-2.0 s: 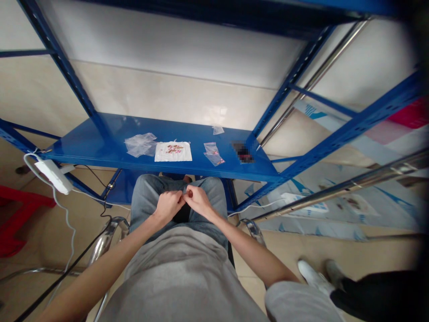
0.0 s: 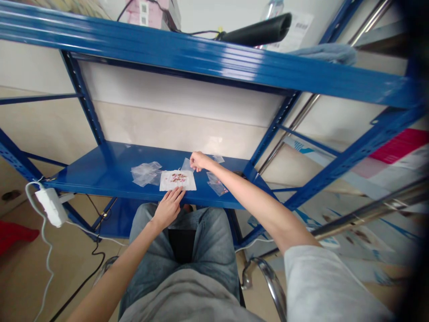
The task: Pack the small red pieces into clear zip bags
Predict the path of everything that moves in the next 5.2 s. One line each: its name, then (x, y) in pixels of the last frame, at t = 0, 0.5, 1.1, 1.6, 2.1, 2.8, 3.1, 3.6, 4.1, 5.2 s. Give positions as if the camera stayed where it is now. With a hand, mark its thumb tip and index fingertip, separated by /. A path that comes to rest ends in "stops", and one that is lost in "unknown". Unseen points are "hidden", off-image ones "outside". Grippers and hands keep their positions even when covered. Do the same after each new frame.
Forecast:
clear zip bag: (187, 165) (186, 166) (186, 165) (171, 182) (163, 177) (151, 171) hidden hidden hidden hidden
clear zip bag: (212, 177) (212, 177) (212, 177) (212, 177) (212, 177) (214, 176) (215, 169) (187, 216) (191, 212) (191, 216)
left hand: (178, 204)/(188, 191) (177, 205)/(187, 191) (177, 206)/(187, 191) (168, 185)/(173, 179) unknown
right hand: (189, 168)/(191, 167) (186, 171)/(190, 169) (188, 165)/(190, 167) (177, 187)/(173, 187) (209, 192)/(205, 181) (217, 180)/(217, 178) (219, 175)/(216, 175) (194, 216)/(191, 207) (201, 208)/(198, 209) (193, 217)/(191, 221)

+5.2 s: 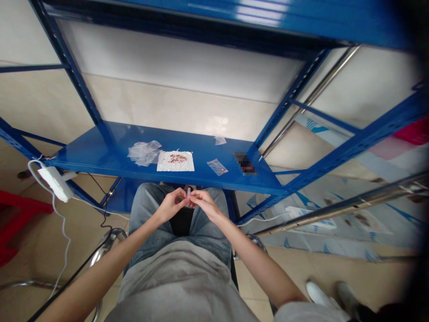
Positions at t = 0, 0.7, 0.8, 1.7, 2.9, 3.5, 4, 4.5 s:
clear zip bag: (188, 195) (187, 197) (187, 198) (187, 200) (179, 192) (193, 172) (179, 144) (177, 146)
left hand: (190, 199)/(188, 199) (190, 198)/(190, 203) (190, 197)/(189, 202) (189, 199)/(188, 203) (177, 190)/(176, 193) (169, 176)/(172, 180) (171, 179)/(178, 168) (170, 182)/(177, 168)
right hand: (189, 195)/(188, 199) (189, 196)/(189, 196) (189, 196)/(188, 195) (187, 197)/(187, 199) (191, 192)/(192, 185) (199, 177)/(197, 175) (184, 144)/(185, 145) (183, 146)/(182, 146)

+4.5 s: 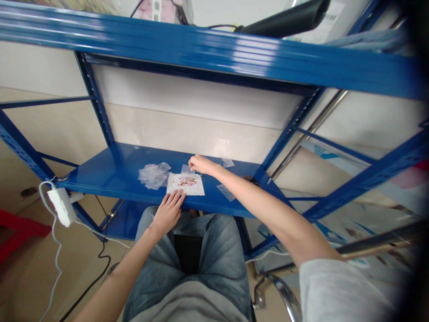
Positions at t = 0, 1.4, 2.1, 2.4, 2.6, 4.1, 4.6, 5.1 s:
clear zip bag: (187, 170) (148, 174) hidden hidden hidden hidden hidden hidden
clear zip bag: (226, 192) (226, 192) (228, 190) (209, 208) (194, 224) (197, 233) (198, 232) (199, 229)
left hand: (179, 208)/(188, 194) (178, 210)/(185, 196) (182, 214)/(191, 196) (191, 216)/(194, 213) (192, 220)/(194, 228) (199, 233)/(199, 235) stops
right hand: (192, 170)/(192, 170) (147, 180)/(147, 172) (227, 191)/(228, 189) (212, 208)/(207, 208) (198, 229)/(192, 225) (198, 229)/(197, 232) (200, 232)/(199, 235) (200, 229)/(199, 232)

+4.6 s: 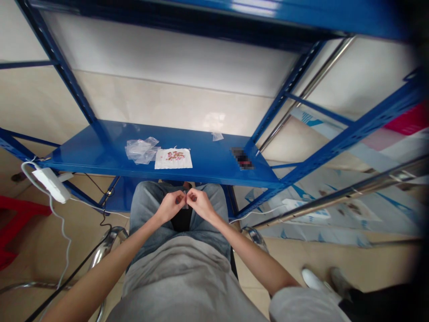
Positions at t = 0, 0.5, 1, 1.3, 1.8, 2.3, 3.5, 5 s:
clear zip bag: (186, 197) (187, 194) (185, 196) (185, 198) (186, 197) (187, 195) (179, 189) (177, 142)
left hand: (186, 198)/(187, 201) (187, 196)/(188, 199) (185, 195)/(185, 197) (186, 194)/(184, 196) (188, 195)/(187, 200) (183, 199)/(184, 203) (173, 182)/(173, 188) (169, 177)/(175, 165)
right hand: (187, 197)/(187, 199) (188, 194)/(187, 197) (185, 196)/(184, 198) (185, 197)/(183, 199) (186, 195)/(186, 197) (187, 200)/(190, 200) (185, 194)/(182, 193) (183, 142)/(179, 142)

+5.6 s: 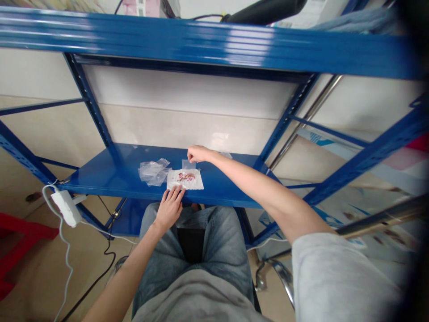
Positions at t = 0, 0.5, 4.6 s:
clear zip bag: (189, 165) (178, 145) hidden
right hand: (193, 163)/(191, 162) (175, 148)/(173, 145) (173, 196)/(161, 190)

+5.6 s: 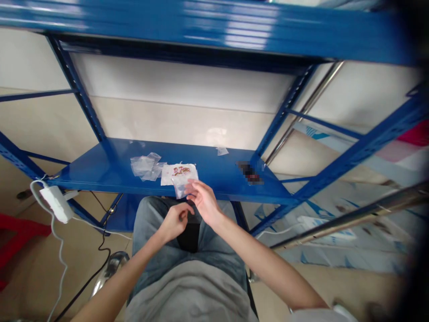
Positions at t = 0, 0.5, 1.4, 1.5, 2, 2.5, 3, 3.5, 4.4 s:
clear zip bag: (182, 185) (193, 211) (187, 214) (187, 215) (182, 208) (176, 202) (177, 200) (177, 197) (171, 193)
left hand: (184, 218)/(193, 215) (197, 211)/(200, 201) (189, 216)/(194, 211) (188, 216)/(194, 210) (188, 224)/(194, 224) (181, 202)/(179, 202) (190, 200)/(187, 200) (188, 199)/(187, 198) (183, 194)/(183, 193)
right hand: (191, 184)/(187, 182) (192, 211)/(193, 205) (193, 220)/(185, 217) (193, 220)/(185, 219) (190, 232)/(183, 230) (193, 193)/(184, 189) (190, 170)/(191, 171) (189, 171)/(190, 173) (188, 169)/(187, 172)

